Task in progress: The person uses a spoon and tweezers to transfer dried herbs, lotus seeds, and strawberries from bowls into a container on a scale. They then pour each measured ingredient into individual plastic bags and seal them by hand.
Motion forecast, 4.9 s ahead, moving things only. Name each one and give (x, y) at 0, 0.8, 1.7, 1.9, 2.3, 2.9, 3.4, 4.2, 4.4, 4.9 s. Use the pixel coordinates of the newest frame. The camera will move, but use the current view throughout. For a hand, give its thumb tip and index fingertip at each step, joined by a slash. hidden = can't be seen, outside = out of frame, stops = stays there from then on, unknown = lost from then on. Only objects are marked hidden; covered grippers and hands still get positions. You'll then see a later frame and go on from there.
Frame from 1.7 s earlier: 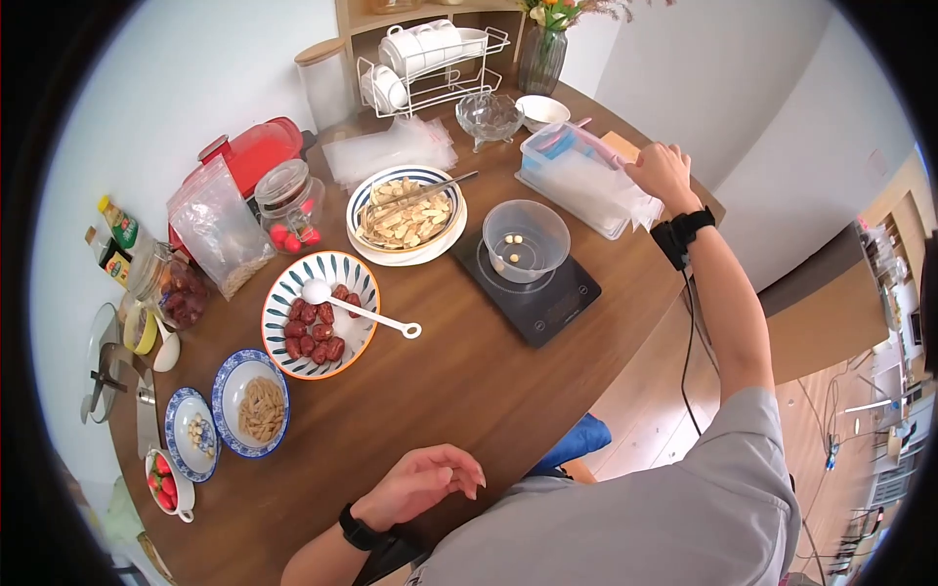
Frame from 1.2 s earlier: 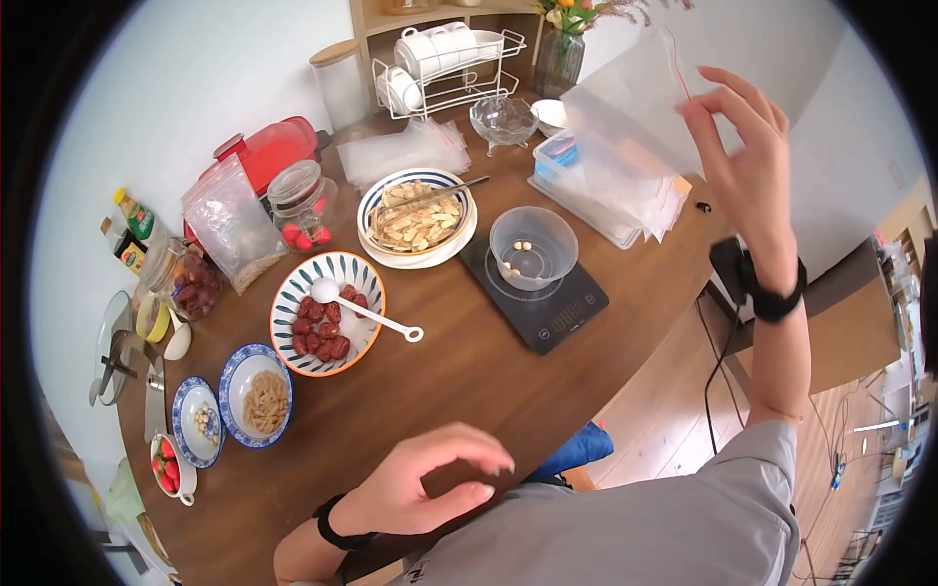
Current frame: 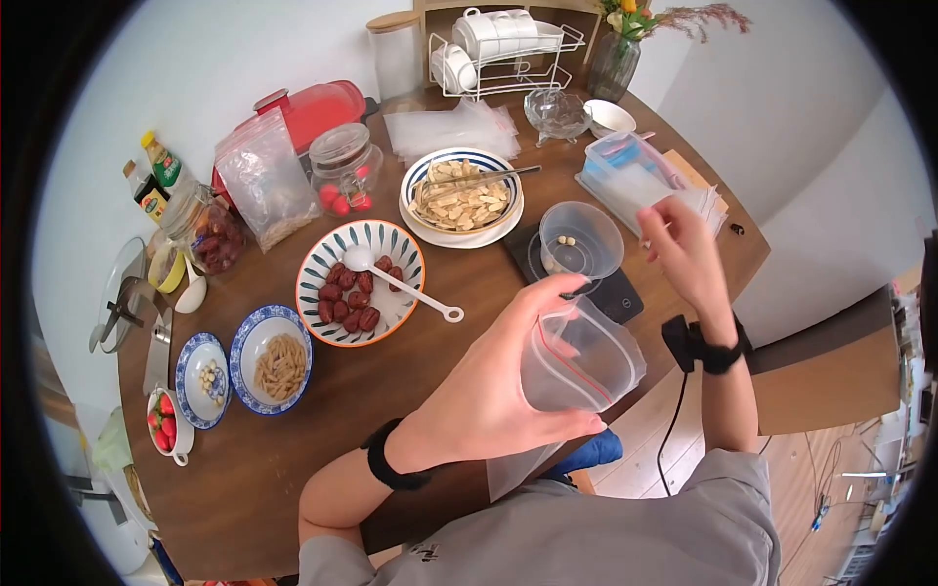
clear zip bag with red seal: (569, 378) (545, 370) (547, 347) (552, 340) (560, 355) (546, 392) (521, 318) (592, 259) (581, 280) (560, 332)
round clear plastic container: (580, 243) (593, 238) (603, 215) (616, 195) (578, 241) stops
small batch of lotus seeds: (564, 249) (562, 256) hidden hidden hidden hidden hidden (517, 377) (503, 400) (492, 407)
left hand: (592, 429)/(575, 278) (582, 363)/(563, 294) (581, 378)/(551, 254) (578, 389)/(542, 245) (569, 405)/(559, 297) (551, 411)/(522, 359) (550, 405)/(435, 242) (536, 336)/(547, 336) stops
right hand: (645, 213)/(645, 224) (653, 224)/(673, 253) (679, 232)/(703, 254) (661, 204)/(668, 233) (625, 246)/(622, 277) (635, 296)/(648, 307) (569, 373)/(565, 356) (587, 328)/(577, 327) (590, 325)/(583, 329) (596, 328)/(584, 334)

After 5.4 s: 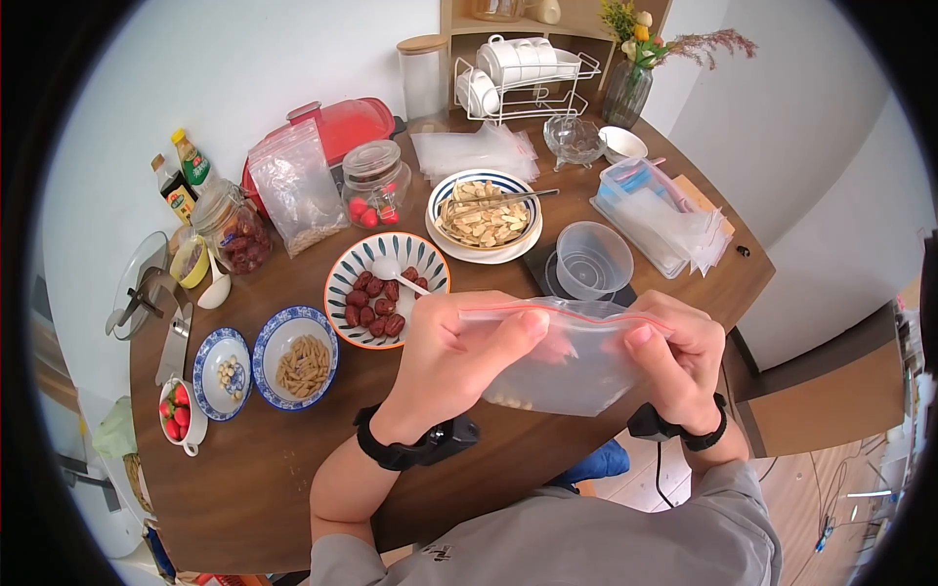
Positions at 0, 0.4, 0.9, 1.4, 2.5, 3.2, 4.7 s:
clear zip bag with red seal: (564, 356) (568, 378) (594, 395) (609, 416) (622, 477) (492, 392) (301, 194)
small batch of lotus seeds: (509, 400) hidden hidden hidden hidden hidden (306, 249)
left hand: (540, 320)/(557, 317) (552, 351)/(561, 346) (561, 396)/(570, 388) (576, 424)/(578, 417) (522, 518)/(522, 484) (414, 404)/(429, 382) (274, 157)/(282, 145)
right hand: (627, 333)/(612, 346) (606, 354)/(610, 356) (602, 388)/(611, 386) (608, 420)/(626, 414) (662, 501)/(719, 446) (609, 486)/(646, 412) (601, 409)/(625, 385)

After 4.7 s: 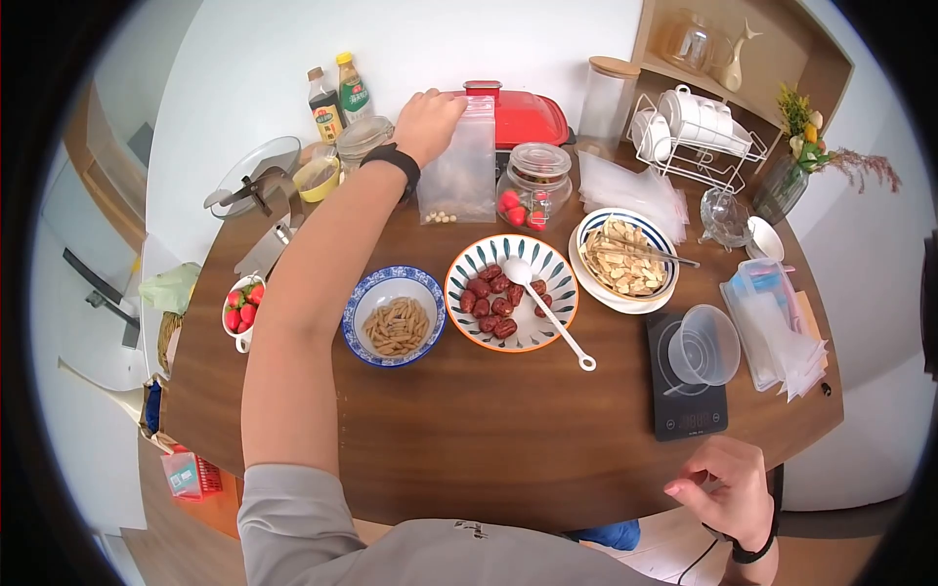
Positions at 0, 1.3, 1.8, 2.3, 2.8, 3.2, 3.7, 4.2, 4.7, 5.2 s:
long white plastic spoon: (548, 312) (548, 312) (570, 307) (601, 296) (747, 360) (757, 412) (711, 405) (658, 440) (681, 419) (749, 383)
white handled cup of strawberries: (245, 309) (245, 309) (243, 311) (238, 310) (281, 316) (571, 414) (625, 384) (619, 373) stops
red strawberry: hidden hidden hidden hidden hidden (553, 448) (620, 418) (616, 407) (620, 389) (709, 340)
red strawberry: hidden hidden hidden hidden hidden (532, 390) (601, 368) (598, 356) stops
red strawberry: hidden hidden hidden hidden hidden (597, 439) (649, 406) (647, 391) (649, 387) (642, 393)
red strawberry: hidden hidden hidden hidden hidden (575, 376) (633, 354) (628, 351) stops
left hand: (446, 118)/(457, 110) (319, 383)/(325, 378) (233, 332)/(252, 343) (220, 332)/(232, 354) (236, 357)/(253, 383) (508, 437)/(506, 453) (583, 410)/(568, 426) (579, 394)/(569, 415) stops
right hand: (662, 491)/(691, 478) (572, 374)/(566, 308) (597, 336)/(587, 315) (652, 340)/(632, 320) (799, 414)/(789, 402) (812, 459)/(809, 442) (772, 461)/(769, 447) (682, 502)/(695, 495) (750, 431)/(734, 427) (782, 417)/(777, 405)

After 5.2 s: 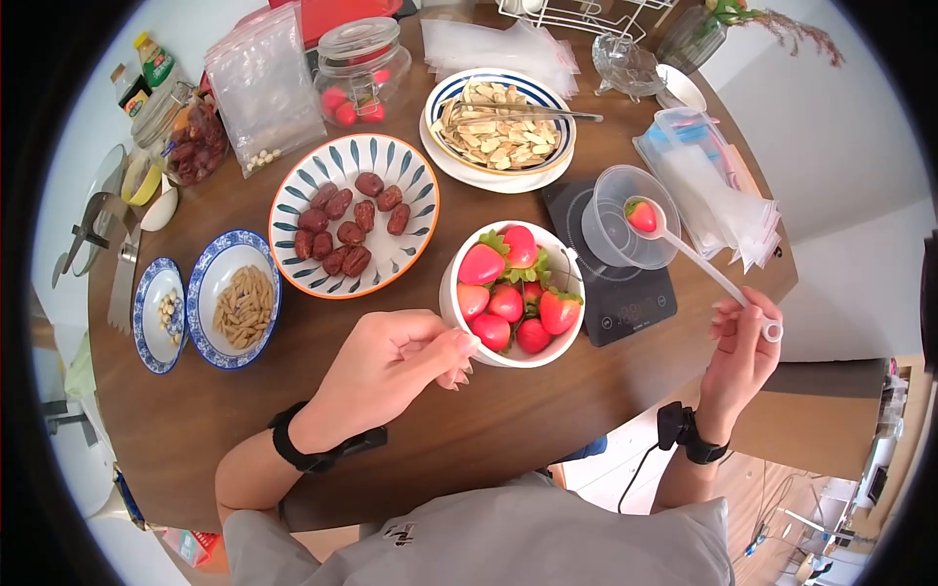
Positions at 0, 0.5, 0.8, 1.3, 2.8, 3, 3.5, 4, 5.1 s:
long white plastic spoon: (703, 265) (647, 310) (590, 364) (609, 320) (622, 399) (602, 386) (628, 356) (596, 360) (605, 360)
white handled cup of strawberries: (513, 293) (516, 306) (512, 314) (510, 318) (510, 306) (509, 309) (506, 307) stops
red strawberry: (642, 217) (612, 253) stops
red strawberry: (481, 264) (491, 274) (491, 295) (508, 293) (616, 221) stops
red strawberry: (558, 311) (564, 324) (567, 332) (568, 333) (554, 323) (531, 318) (500, 299) (484, 313) (499, 337)
red strawberry: (519, 246) (528, 259) (535, 261) (538, 266) (527, 251) (515, 250) (523, 250) (524, 253) (521, 274)
left hand: (465, 338)/(463, 365) (470, 350)/(465, 378) (469, 356)/(465, 380) (470, 359)/(467, 383) (466, 347)/(465, 376) (463, 346)/(463, 375) (465, 346)/(466, 373) (470, 348)/(468, 371) (461, 350)/(461, 376)
right hand: (756, 309)/(746, 293) (740, 386)/(726, 361) (656, 430)/(655, 414) (710, 339)/(687, 328) (653, 479)/(667, 467) (651, 475)/(667, 455) (713, 417)/(701, 388) (676, 418)/(672, 394) (694, 390)/(672, 379)

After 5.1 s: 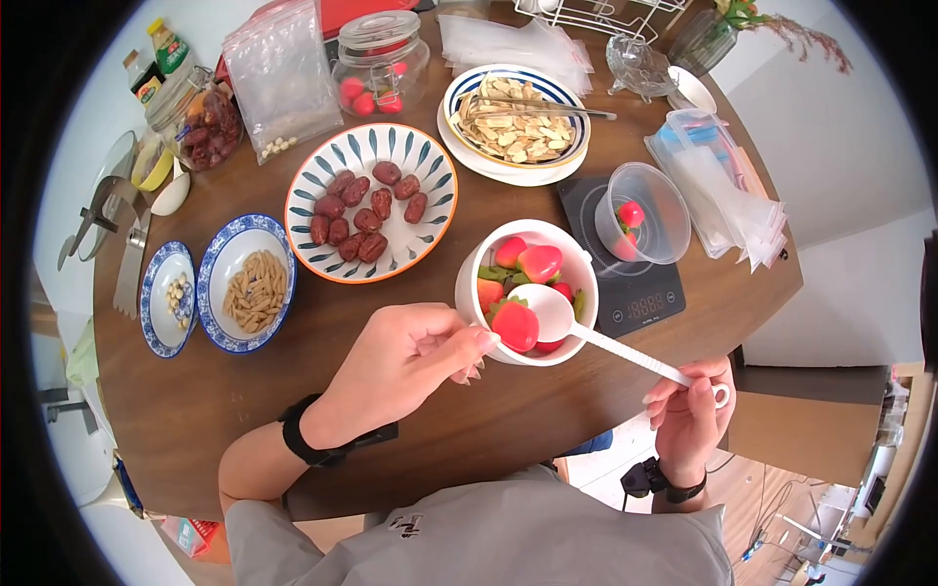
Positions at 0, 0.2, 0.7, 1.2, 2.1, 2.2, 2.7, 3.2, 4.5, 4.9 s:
long white plastic spoon: (619, 349) (614, 356) (615, 344) (702, 276) (629, 343) (624, 342) (622, 333) (617, 330) (507, 214) (426, 194)
white handled cup of strawberries: (528, 292) (527, 292) (527, 293) (530, 293) (530, 302) (530, 303) (529, 307) (531, 310) (195, 403) (73, 439)
red strawberry: (514, 325) (514, 301) (533, 305) (654, 219) (611, 220) stops
red strawberry: (539, 262) (539, 258) (538, 259) (533, 266) (523, 304) (519, 304) (510, 302) (524, 289) hidden hidden
left hand: (479, 335)/(477, 362) (477, 337)/(476, 361) (480, 335)/(478, 359) (481, 335)/(478, 362) (486, 349)/(475, 374) (485, 348)/(474, 373) (483, 352)/(474, 375) (484, 352)/(473, 378) (229, 443)/(257, 463) (120, 443)/(144, 455)
right hand: (704, 381)/(682, 370) (692, 404)/(681, 389) (693, 367)/(675, 367) (750, 330)/(741, 320) (713, 386)/(700, 369) (709, 377)/(693, 363) (707, 350)/(688, 351) (694, 351)/(680, 348) (565, 287)/(548, 242) (470, 243)/(450, 204)

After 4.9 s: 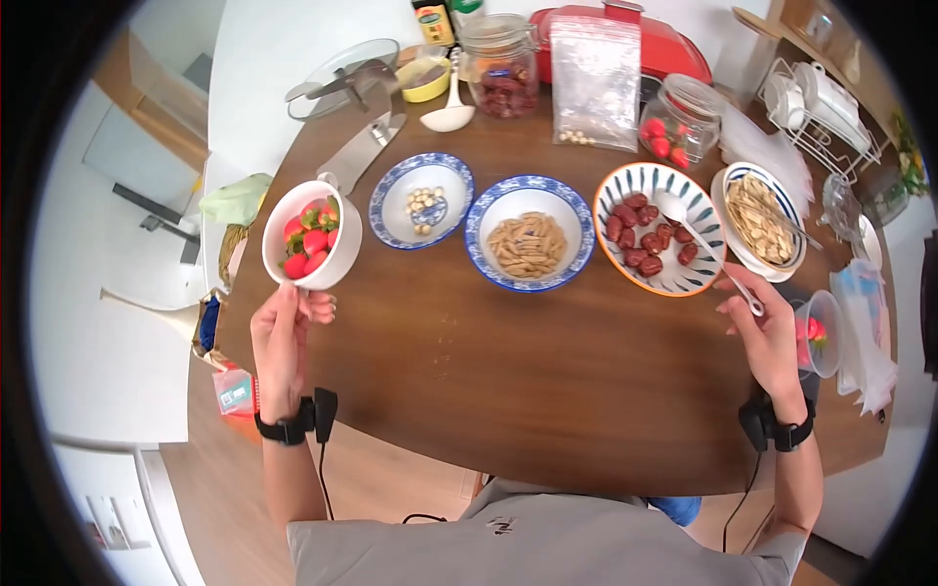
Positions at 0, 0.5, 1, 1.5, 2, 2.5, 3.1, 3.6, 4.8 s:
clear zip bag with red seal: hidden hidden hidden hidden (873, 353) (906, 344) (853, 439) (850, 434) (797, 400)
round clear plastic container: (815, 334) (815, 334) (815, 334) (815, 334) (815, 334) (815, 334) (815, 334) (815, 334) (865, 334)
white handled cup of strawberries: (312, 234) (303, 227) (318, 213) (398, 207) stops
red strawberry: (800, 353) (800, 353) (800, 353) (800, 353) (800, 353) (800, 353) hidden hidden (854, 356)
red strawberry: (810, 330) (810, 330) (810, 330) (810, 330) (810, 330) (810, 330) hidden hidden (868, 323)
red strawberry: (795, 328) (795, 328) (795, 328) (795, 328) (795, 328) (795, 328) hidden hidden (846, 326)
red strawberry: hidden hidden hidden hidden (815, 334) (815, 334) hidden hidden (874, 332)
left hand: (286, 285)/(307, 312) (307, 247)/(322, 268) (318, 234)/(334, 252) (310, 229)/(324, 233) (301, 222)/(314, 223) (343, 206)/(357, 227) (806, 510)/(900, 360) (805, 511)/(887, 354) (828, 396)/(822, 336)
right hand: (733, 300)/(727, 266) (728, 323)/(742, 270) (755, 335)/(771, 270) (810, 358)/(826, 326) (900, 361)/(901, 378) unknown

